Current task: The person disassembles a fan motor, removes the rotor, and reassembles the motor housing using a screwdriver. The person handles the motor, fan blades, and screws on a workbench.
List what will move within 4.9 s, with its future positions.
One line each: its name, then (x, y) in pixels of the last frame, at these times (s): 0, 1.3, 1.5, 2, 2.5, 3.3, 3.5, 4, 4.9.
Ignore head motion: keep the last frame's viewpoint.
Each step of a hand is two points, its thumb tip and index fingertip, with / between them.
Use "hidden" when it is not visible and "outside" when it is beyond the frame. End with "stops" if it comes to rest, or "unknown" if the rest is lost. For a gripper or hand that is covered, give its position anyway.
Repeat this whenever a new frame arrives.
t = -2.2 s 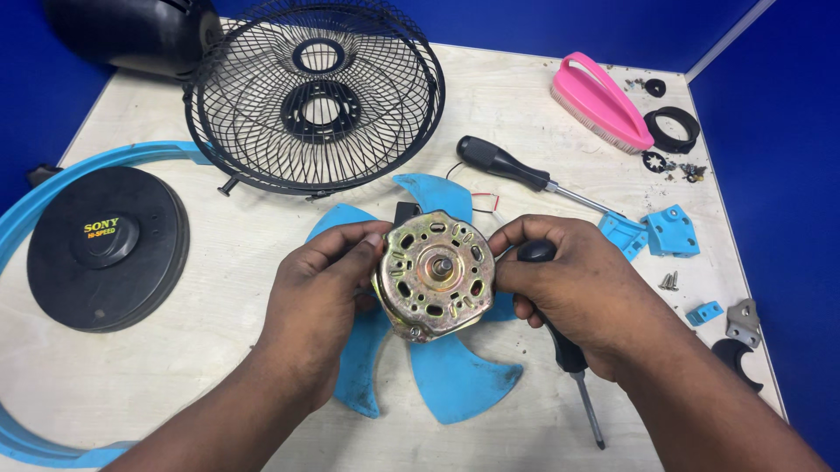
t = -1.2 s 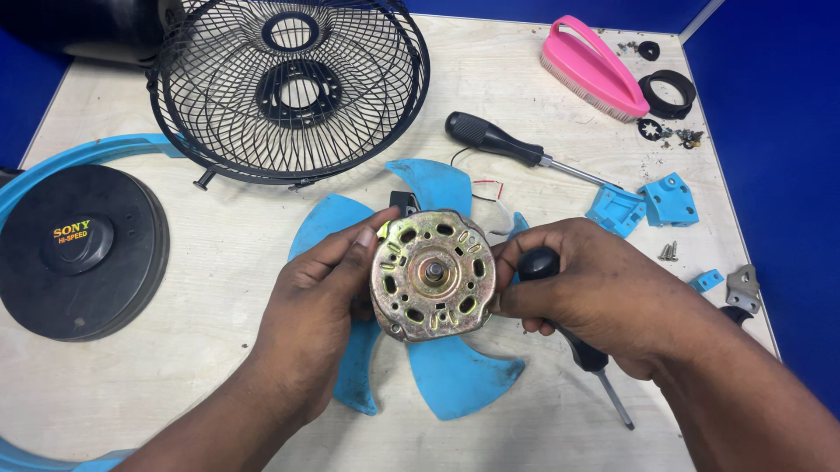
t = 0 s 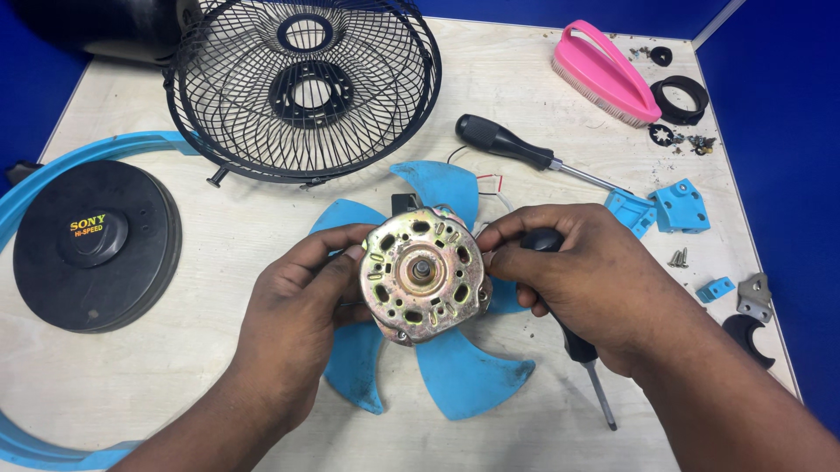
brass-colored motor end cover: (423, 273) (435, 271) (435, 279) (428, 272) (433, 266) (433, 264) (436, 266) (440, 270) (471, 256)
blue fan blade: (423, 321) (428, 356) (426, 360) (419, 362) (422, 357) (424, 353) (423, 357) (429, 360) (432, 361)
black-handled screwdriver: (581, 349) (584, 380) (581, 383) (575, 380) (577, 379) (579, 370) (577, 379) (590, 379) (589, 372)
left hand: (357, 243)/(384, 242) (364, 289)/(374, 277) (370, 304)/(364, 273) (372, 302)/(365, 258) (370, 290)/(371, 263) (367, 297)/(374, 275) (371, 296)/(377, 275) (374, 329)/(391, 273) (403, 309)/(398, 268)
right hand: (487, 268)/(483, 255) (492, 283)/(490, 269) (494, 284)/(486, 268) (486, 284)/(479, 264) (485, 287)/(485, 260) (495, 285)/(489, 262) (496, 281)/(477, 259) (437, 305)/(485, 279) (463, 322)/(485, 206)

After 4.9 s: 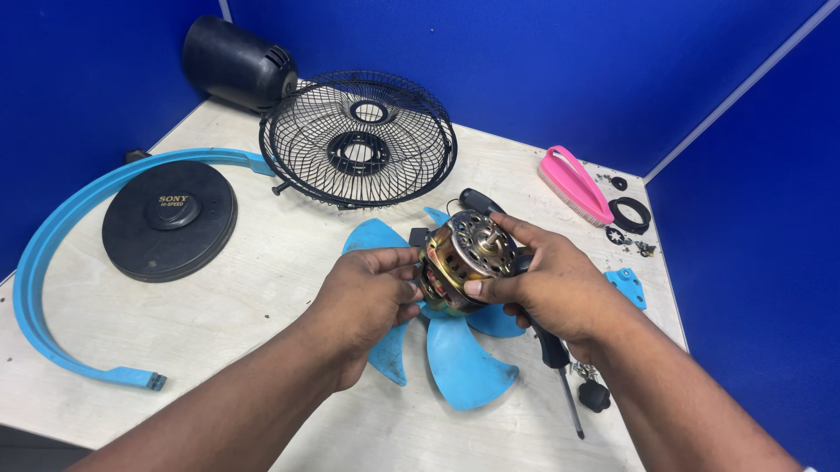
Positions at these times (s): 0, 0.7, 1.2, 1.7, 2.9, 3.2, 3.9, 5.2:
brass-colored motor end cover: (476, 253) (468, 252) (467, 258) (466, 258) (468, 257) (466, 259) (462, 221) (315, 292)
black-handled screwdriver: (555, 353) (554, 371) (554, 370) (553, 369) (552, 368) (559, 366) (573, 341) (555, 350)
left hand: (420, 280)/(418, 260) (421, 277)/(416, 258) (421, 262)/(419, 257) (421, 257)/(425, 248) (428, 259)/(423, 249) (423, 260)/(414, 254) (402, 220)/(411, 221) (276, 276)/(292, 290)
right hand: (464, 292)/(491, 225) (442, 292)/(497, 230) (428, 290)/(511, 248) (452, 293)/(499, 238) (457, 283)/(501, 232) (497, 269)/(495, 237) (526, 232)/(507, 211) (528, 248)/(523, 255)

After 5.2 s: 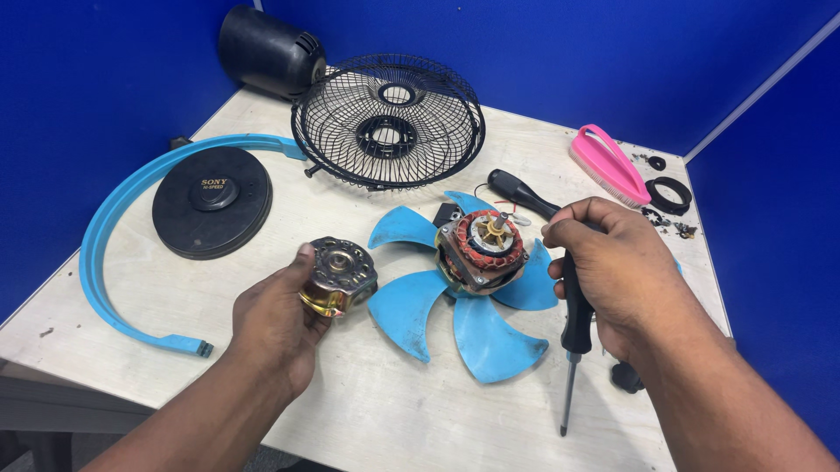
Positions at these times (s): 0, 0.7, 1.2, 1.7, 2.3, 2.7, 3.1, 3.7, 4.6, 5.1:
brass-colored motor end cover: (339, 273) (346, 253) (364, 257) (411, 306) (414, 333) (410, 339) (412, 338) (418, 335) (428, 335) (422, 339)
blue fan blade: (459, 291) (459, 291) (459, 291) (478, 293) (476, 289) (473, 289) stops
black-handled screwdriver: (576, 330) (580, 358) (585, 372) (576, 387) (576, 401) (553, 397) (548, 398) (550, 400) (535, 407) (540, 401)
left hand: (301, 256)/(317, 271) (308, 235)/(323, 239) (324, 210)/(350, 226) (390, 235)/(415, 261) (421, 258)/(433, 269) (421, 266)/(424, 290) (421, 263)/(423, 291) (422, 260)/(417, 291) (422, 259)/(436, 286) (415, 258)/(432, 291)
right hand: (550, 229)/(544, 236) (520, 252)/(521, 247) (522, 275)/(518, 269) (501, 287)/(504, 288) (504, 300)/(501, 288) (513, 293)/(504, 290) (512, 298)/(505, 292) (526, 283)/(512, 287) (516, 294)/(503, 287) (522, 285)/(511, 284)

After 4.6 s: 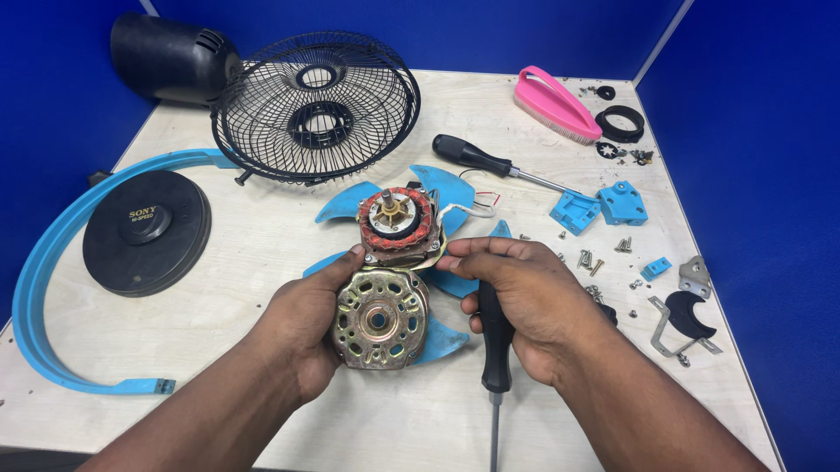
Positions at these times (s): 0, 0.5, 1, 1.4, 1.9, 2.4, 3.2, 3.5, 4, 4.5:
brass-colored motor end cover: (381, 319) (376, 324) (358, 330) (331, 291) (338, 236) (351, 261) (363, 340) (365, 340) (355, 342) (373, 332)
fan motor body with red windings: (399, 227) (396, 230) (399, 239) (403, 233) (410, 230) (412, 231) (406, 240) (408, 241) (406, 240) (395, 232)
black-handled screwdriver: (496, 367) (500, 360) (503, 348) (510, 339) (515, 329) (511, 309) (480, 318) (483, 322) (489, 312) (473, 302)
left hand: (357, 244)/(382, 268) (348, 245)/(379, 274) (342, 276)/(362, 292) (288, 246)/(323, 250) (286, 198)/(332, 198) (329, 185)/(352, 207) (431, 284)/(395, 197) (424, 293)/(388, 200) (427, 293)/(394, 198) (422, 274)/(365, 213)
right hand: (457, 259)/(448, 254) (461, 248)/(453, 249) (456, 240)/(451, 242) (466, 235)/(457, 238) (457, 240)/(459, 208) (467, 219)/(449, 199) (458, 222)/(451, 231) (460, 230)/(450, 218) (446, 218)/(444, 214) (449, 198)/(454, 180)

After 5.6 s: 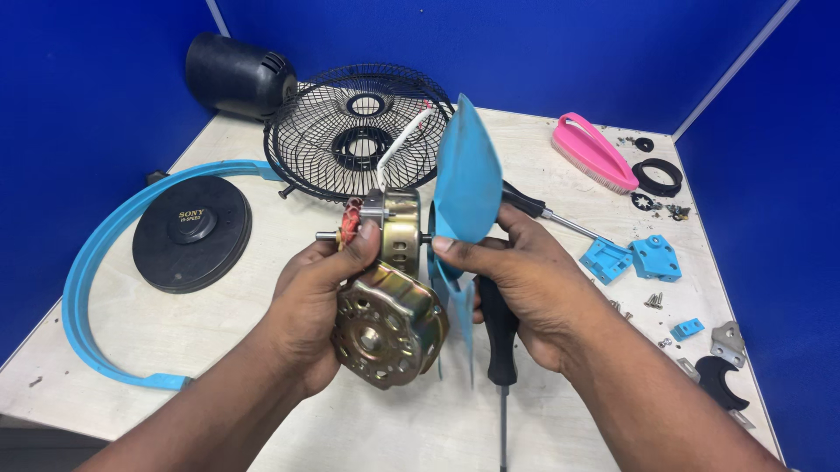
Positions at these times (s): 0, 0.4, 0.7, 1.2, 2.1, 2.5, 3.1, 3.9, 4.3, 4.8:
brass-colored motor end cover: (386, 330) (386, 346) (387, 344) (376, 338) (382, 333) (378, 333) (374, 340) (361, 349) (367, 355) (360, 355)
fan motor body with red windings: (387, 231) (397, 240) (402, 241) (393, 247) (416, 237) (415, 236) (405, 234) (394, 263) (405, 266) (406, 270)
blue fan blade: (461, 223) (472, 229) (473, 225) (470, 229) (486, 227) (487, 227) (479, 226) (440, 292) (444, 302) (433, 306)
black-handled screwdriver: (501, 362) (505, 364) (508, 360) (517, 357) (518, 363) (511, 364) (497, 360) (516, 357) (512, 375) (498, 376)
left hand: (370, 223)/(390, 238) (402, 259)/(402, 236) (404, 269)/(403, 236) (372, 242)/(394, 266) (387, 244)/(408, 231) (388, 232)/(395, 260) (377, 229)/(382, 267) (411, 263)/(354, 269) (432, 279)/(369, 271) (424, 278)/(383, 251)
right hand: (435, 245)/(459, 222) (448, 257)/(460, 224) (450, 256)/(468, 213) (452, 247)/(468, 221) (467, 231)/(475, 234) (471, 228)/(471, 232) (462, 228)/(465, 238) (507, 257)/(505, 254) (493, 270)/(489, 259) (462, 273)/(455, 266)

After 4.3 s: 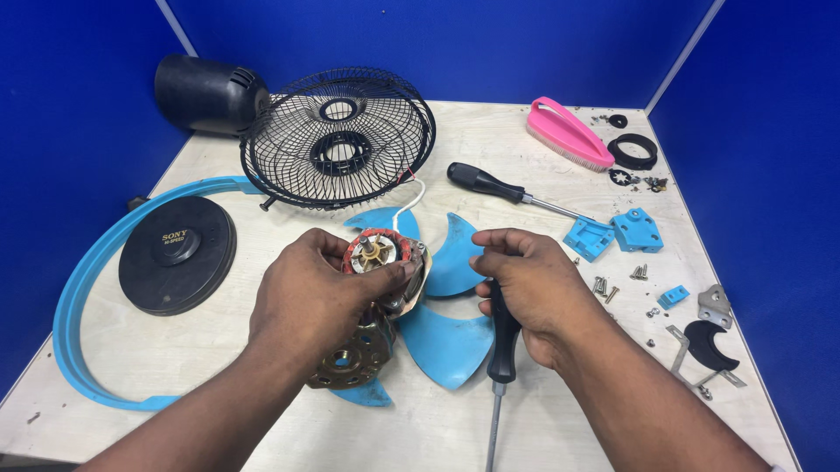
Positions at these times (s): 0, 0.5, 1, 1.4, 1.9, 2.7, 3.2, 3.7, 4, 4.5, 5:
brass-colored motor end cover: (354, 355) (347, 356) (318, 359) (281, 300) (342, 249) (374, 261) (377, 263) (377, 264) (376, 261) (374, 254) (374, 250)
fan motor body with red windings: (386, 264) (387, 267) (382, 269) (382, 269) (390, 286) (393, 302) (396, 303) (394, 306) (394, 304) (392, 296) (390, 294)
blue fan blade: (427, 295) (415, 301) (390, 315) (390, 315) (390, 315) (390, 315) (388, 314) (389, 315) (387, 313) (382, 309) (362, 297)
black-handled screwdriver: (501, 361) (488, 363) (489, 368) (498, 369) (486, 346) (487, 340) (494, 343) (496, 345) (494, 347) (488, 347) (470, 330)
left hand: (411, 273)/(350, 272) (402, 273)/(362, 250) (290, 236)/(311, 279) (202, 207)/(271, 256) (305, 222)/(341, 220) (345, 252)/(347, 269) (348, 255)/(341, 272) (338, 260)/(339, 269) (330, 260)/(336, 267) (326, 245)/(336, 257) (318, 240)/(337, 235)
right hand: (474, 259)/(471, 248) (443, 265)/(437, 259) (441, 269)/(437, 270) (442, 265)/(437, 271) (413, 244)/(406, 243) (419, 224)/(414, 246) (431, 243)/(419, 243) (425, 254)/(423, 256) (428, 258)/(422, 253) (419, 251)/(418, 251) (422, 235)/(416, 238)

